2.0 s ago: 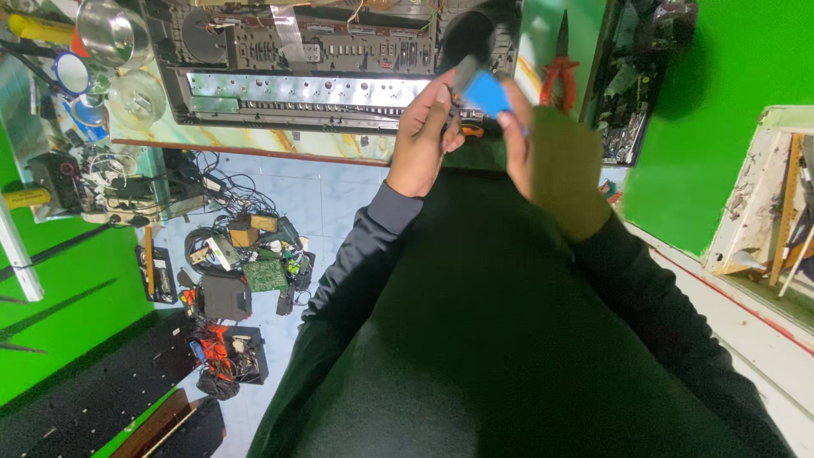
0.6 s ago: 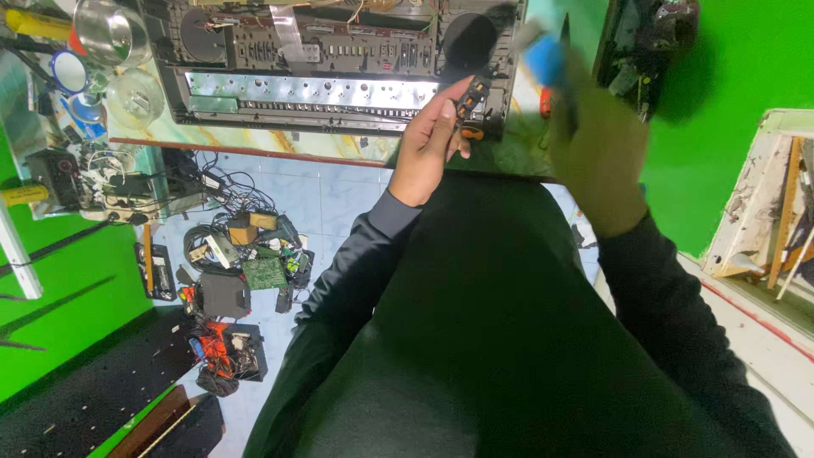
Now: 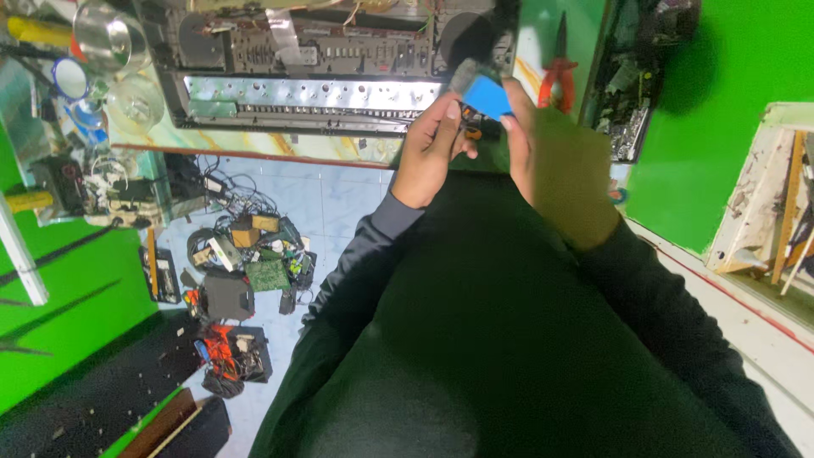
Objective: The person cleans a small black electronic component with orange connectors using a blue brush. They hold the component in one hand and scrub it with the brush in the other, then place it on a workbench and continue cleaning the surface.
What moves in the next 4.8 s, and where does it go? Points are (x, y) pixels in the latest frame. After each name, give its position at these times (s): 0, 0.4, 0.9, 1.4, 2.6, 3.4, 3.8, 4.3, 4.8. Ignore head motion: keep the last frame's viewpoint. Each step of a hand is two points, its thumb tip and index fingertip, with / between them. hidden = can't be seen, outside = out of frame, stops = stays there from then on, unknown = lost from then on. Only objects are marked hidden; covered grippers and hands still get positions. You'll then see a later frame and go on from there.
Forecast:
blue brush with grey bristles: (483, 94) (481, 90) (474, 107) (475, 103) (479, 108) (472, 79) (468, 107) (468, 94) (471, 99)
small black component with orange connectors: (458, 114) (451, 114) (455, 121) (448, 113) (438, 101) (437, 108) (458, 99) (449, 102) (462, 80)
left hand: (454, 104)/(477, 102) (439, 104)/(456, 83) (452, 117)/(471, 111) (440, 107)/(459, 81) (433, 120)/(439, 81) (444, 117)/(447, 82) (455, 120)/(458, 81) (447, 107)/(453, 66) (458, 107)/(462, 61)
right hand: (518, 119)/(521, 75) (508, 113)/(510, 73) (500, 123)/(496, 80) (492, 121)/(494, 82) (493, 130)/(491, 87) (489, 109)/(489, 70) (490, 128)/(488, 88) (496, 122)/(498, 84) (503, 113)/(510, 72)

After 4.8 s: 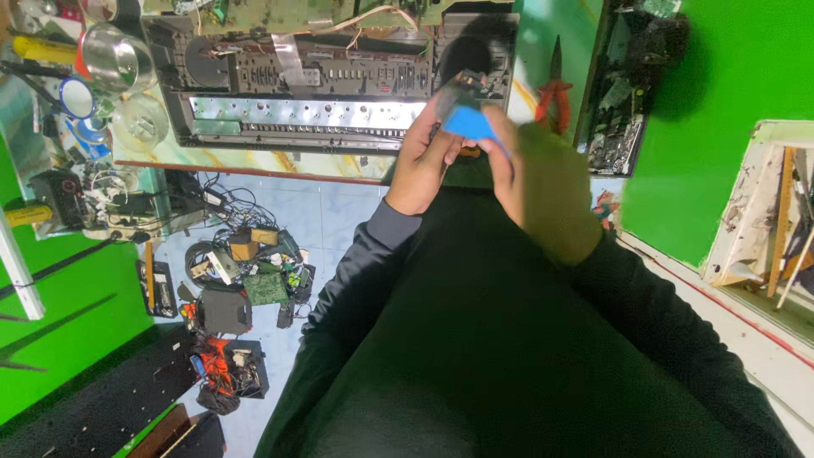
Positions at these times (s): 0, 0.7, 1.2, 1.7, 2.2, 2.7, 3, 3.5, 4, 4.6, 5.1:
blue brush with grey bristles: (467, 121) (523, 94) (471, 129) (457, 127) (477, 142) (482, 118) (476, 113) (482, 108) (471, 110) (460, 113) (473, 121)
small black component with orange connectors: (458, 102) (460, 111) (448, 132) (438, 131) (437, 113) (441, 110) (438, 108) (440, 120) (445, 143) (441, 121) (452, 89)
left hand: (455, 127)/(458, 84) (451, 134)/(457, 92) (453, 147)/(455, 103) (442, 147)/(443, 107) (436, 143)/(437, 91) (431, 119)/(426, 73) (425, 123)/(416, 79) (397, 106)/(440, 98) (441, 133)/(471, 125) (437, 115)/(457, 89) (439, 113)/(452, 77)
right hand: (497, 135)/(504, 96) (531, 122)/(546, 82) (489, 152)/(484, 104) (481, 153)/(469, 109) (497, 163)/(491, 124) (456, 163)/(460, 144) (445, 159)/(453, 146) (487, 143)/(492, 120) (488, 147)/(496, 103) (479, 149)/(479, 92) (477, 146)/(493, 100)

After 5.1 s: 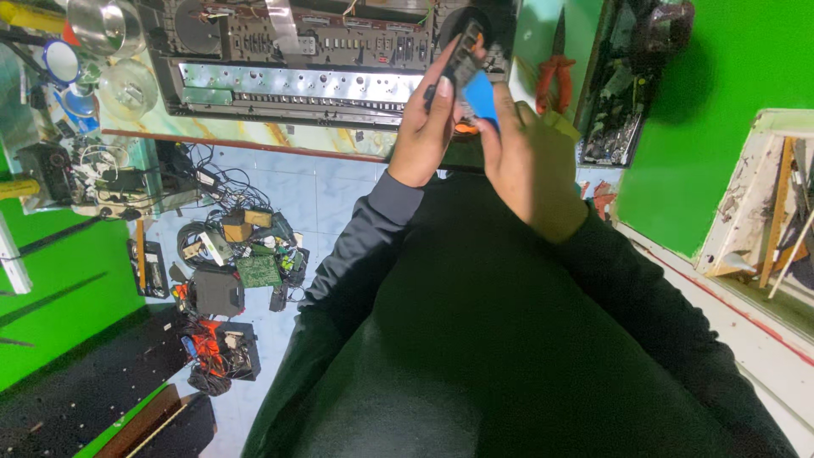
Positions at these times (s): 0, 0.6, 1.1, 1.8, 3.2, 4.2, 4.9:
blue brush with grey bristles: (478, 94) (476, 95) (466, 104) (476, 97) (487, 88) (496, 91) (393, 101)
small black component with orange connectors: (458, 62) (465, 81) (467, 78) (468, 84) (498, 82) (469, 109) (398, 120)
left hand: (444, 86)/(457, 50) (453, 101)/(470, 69) (442, 105)/(461, 86) (440, 103)/(472, 91) (480, 104)/(492, 120) (475, 120)/(486, 92) (410, 124)/(419, 92)
right hand: (481, 121)/(501, 72) (490, 120)/(504, 81) (490, 126)/(504, 92) (490, 122)/(509, 81) (497, 120)/(514, 81) (498, 123)/(518, 79) (404, 123)/(417, 81)

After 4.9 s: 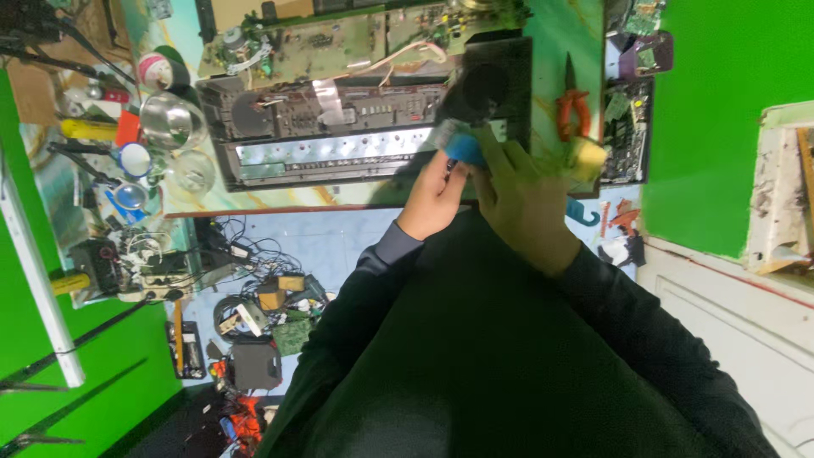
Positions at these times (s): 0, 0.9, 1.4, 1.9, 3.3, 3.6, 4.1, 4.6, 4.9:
blue brush with grey bristles: (463, 148) (392, 166) (402, 173) (470, 155) (552, 137) (534, 130) (572, 109) (561, 111) (542, 123)
small black component with orange connectors: (452, 165) (387, 155) (400, 154) (446, 145) (499, 128) (486, 125) (502, 126) (512, 142) (499, 144)
left hand: (464, 167)/(469, 139) (389, 178)/(390, 144) (393, 181)/(399, 153) (446, 165)/(452, 134) (502, 150)/(499, 110) (491, 151)/(489, 115) (499, 156)/(501, 119) (511, 157)/(513, 124) (516, 145)/(510, 112)
right hand: (474, 165)/(485, 128) (398, 188)/(410, 155) (407, 195)/(417, 161) (469, 176)/(476, 138) (548, 157)/(562, 116) (537, 151)/(550, 113) (563, 131)/(582, 92) (559, 134)/(575, 92) (543, 150)/(555, 107)

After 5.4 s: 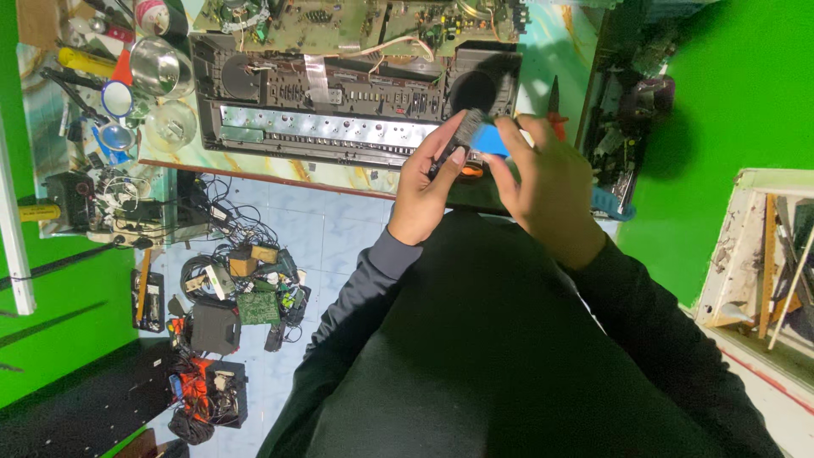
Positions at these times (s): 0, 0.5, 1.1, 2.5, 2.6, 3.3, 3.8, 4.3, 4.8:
blue brush with grey bristles: (487, 137) (500, 144) (499, 142) (495, 150) (489, 154) (501, 148) (522, 146) (491, 150) (496, 154)
small black component with orange connectors: (450, 148) (463, 138) (467, 155) (469, 154) (464, 158) (454, 149) (466, 161) (453, 158) (455, 155)
left hand: (462, 155)/(463, 117) (471, 149)/(470, 110) (484, 159)/(482, 122) (484, 161)/(486, 128) (477, 164)/(474, 128) (461, 161)/(461, 123) (478, 169)/(477, 131) (472, 158)/(469, 125) (465, 161)/(465, 132)
right hand: (489, 160)/(502, 120) (493, 166)/(510, 130) (501, 161)/(521, 126) (490, 172)/(505, 138) (489, 171)/(505, 136) (497, 171)/(514, 134) (509, 162)/(531, 128) (496, 168)/(506, 130) (500, 172)/(508, 133)

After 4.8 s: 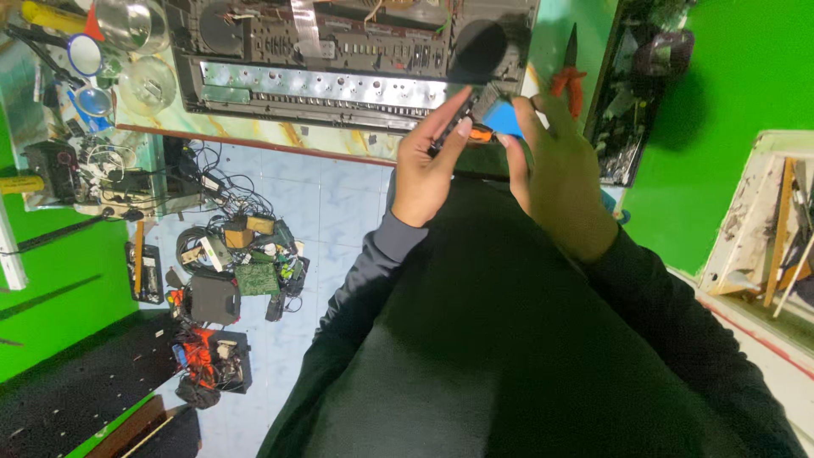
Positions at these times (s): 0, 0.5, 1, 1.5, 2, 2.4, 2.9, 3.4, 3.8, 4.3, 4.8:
blue brush with grey bristles: (501, 117) (518, 108) (497, 117) (498, 112) (498, 127) (481, 135) (472, 147) (479, 144) (512, 106) (489, 103) (479, 109)
small black component with orange connectors: (455, 120) (453, 127) (457, 136) (452, 130) (462, 117) (456, 132) (456, 123) (459, 119) (455, 110) stops
left hand: (466, 126)/(466, 93) (466, 130)/(468, 97) (480, 132)/(481, 103) (471, 127)/(472, 97) (469, 125)/(471, 91) (470, 142)/(466, 86) (464, 136)/(426, 67) (461, 138)/(439, 70) (439, 109)/(449, 71) (443, 109)/(442, 66) (441, 112)/(440, 67)
right hand: (505, 137)/(515, 93) (525, 128)/(540, 91) (505, 144)/(517, 104) (500, 134)/(509, 94) (505, 153)/(516, 113) (501, 144)/(505, 117) (490, 143)/(494, 125) (500, 157)/(498, 127) (513, 129)/(526, 88) (496, 126)/(500, 92) (484, 140)/(485, 103)

